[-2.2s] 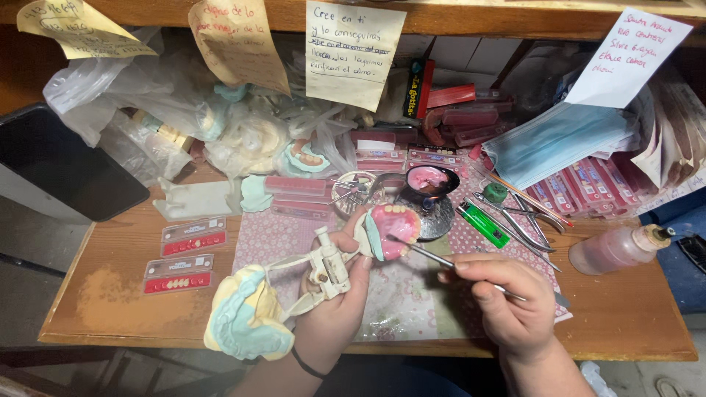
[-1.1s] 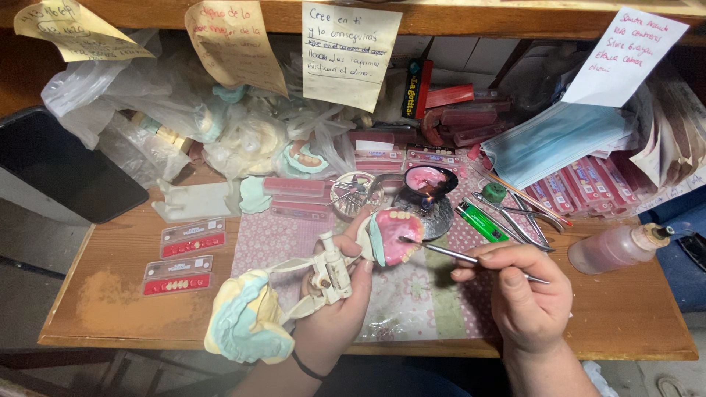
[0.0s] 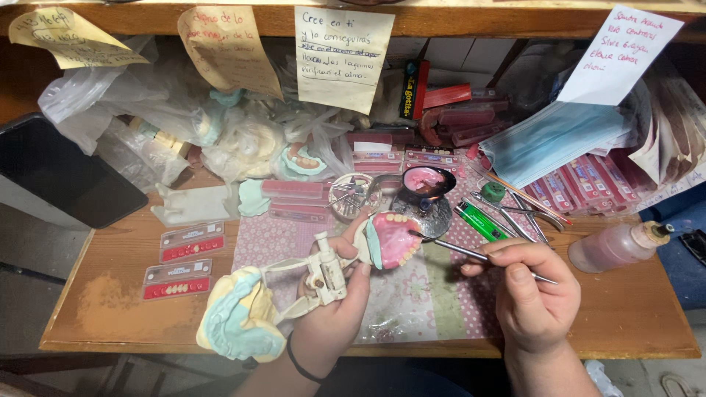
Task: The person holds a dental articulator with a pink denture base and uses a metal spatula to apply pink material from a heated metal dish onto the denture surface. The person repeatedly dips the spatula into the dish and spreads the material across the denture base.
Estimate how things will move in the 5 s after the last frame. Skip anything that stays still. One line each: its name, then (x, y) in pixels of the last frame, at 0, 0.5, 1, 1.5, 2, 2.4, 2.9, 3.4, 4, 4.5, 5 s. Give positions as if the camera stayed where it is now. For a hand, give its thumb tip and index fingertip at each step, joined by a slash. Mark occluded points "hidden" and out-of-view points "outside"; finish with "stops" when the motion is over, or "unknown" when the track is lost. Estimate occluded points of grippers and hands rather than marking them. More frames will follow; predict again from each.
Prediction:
dental articulator with casts and pink denture: (324, 276) (317, 267) (313, 237) (312, 231) (311, 230) (312, 230) (309, 230) (310, 232) (312, 242) (307, 247) (297, 260)
thin metal wax spatula: (481, 257) (508, 215) (499, 214) (476, 258) (478, 264) (478, 253) (475, 271) (478, 268) (501, 240) (506, 224) (479, 245)
left hand: (366, 266)/(357, 260) (364, 269)/(354, 254) (349, 246)/(352, 244) (347, 241)/(349, 244) (346, 242)/(346, 246) (348, 246)/(346, 242) (348, 247)/(345, 241) (350, 247)/(346, 243) (350, 243)/(350, 241) (345, 244)/(341, 237) (339, 250)/(332, 250)
right hand: (511, 268)/(498, 260) (520, 224)/(515, 212) (520, 215)/(506, 210) (510, 263)/(491, 259) (513, 275)/(495, 265) (510, 265)/(494, 256) (510, 285)/(490, 273) (512, 285)/(490, 274) (535, 261)/(519, 248) (526, 233)/(515, 226) (520, 196)/(507, 219)

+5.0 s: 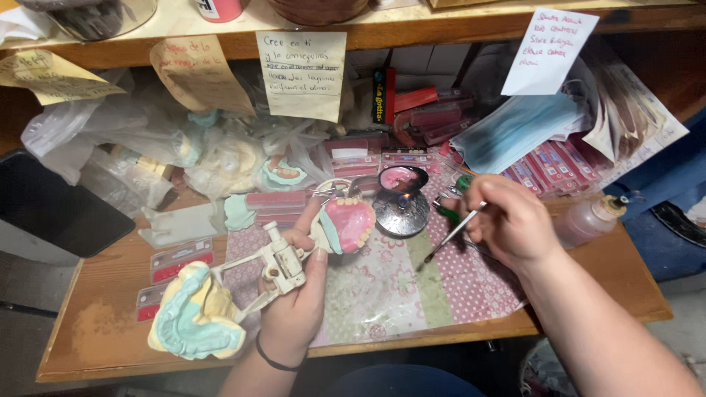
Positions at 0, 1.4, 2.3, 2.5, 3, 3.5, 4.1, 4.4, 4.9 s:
dental articulator with casts and pink denture: (281, 265) (279, 274) (275, 265) (276, 269) (280, 269) (290, 279) (303, 290) (307, 284) (327, 285)
thin metal wax spatula: (452, 235) (484, 249) (462, 239) (463, 240) (466, 249) stops
left hand: (321, 252)/(314, 253) (317, 259)/(312, 258) (313, 248)/(305, 248) (314, 246)/(308, 247) (307, 247)/(303, 244) (291, 249)/(287, 244) (314, 275)/(277, 263) (270, 246)/(221, 209) (297, 265)/(303, 230)
right hand: (482, 185)/(474, 207) (498, 249)/(495, 245) (487, 245)/(474, 242) (486, 247)/(477, 246) (423, 312)/(409, 307) outside/(320, 335) outside/(343, 354) (378, 390)/(360, 329) (369, 324)/(359, 285)

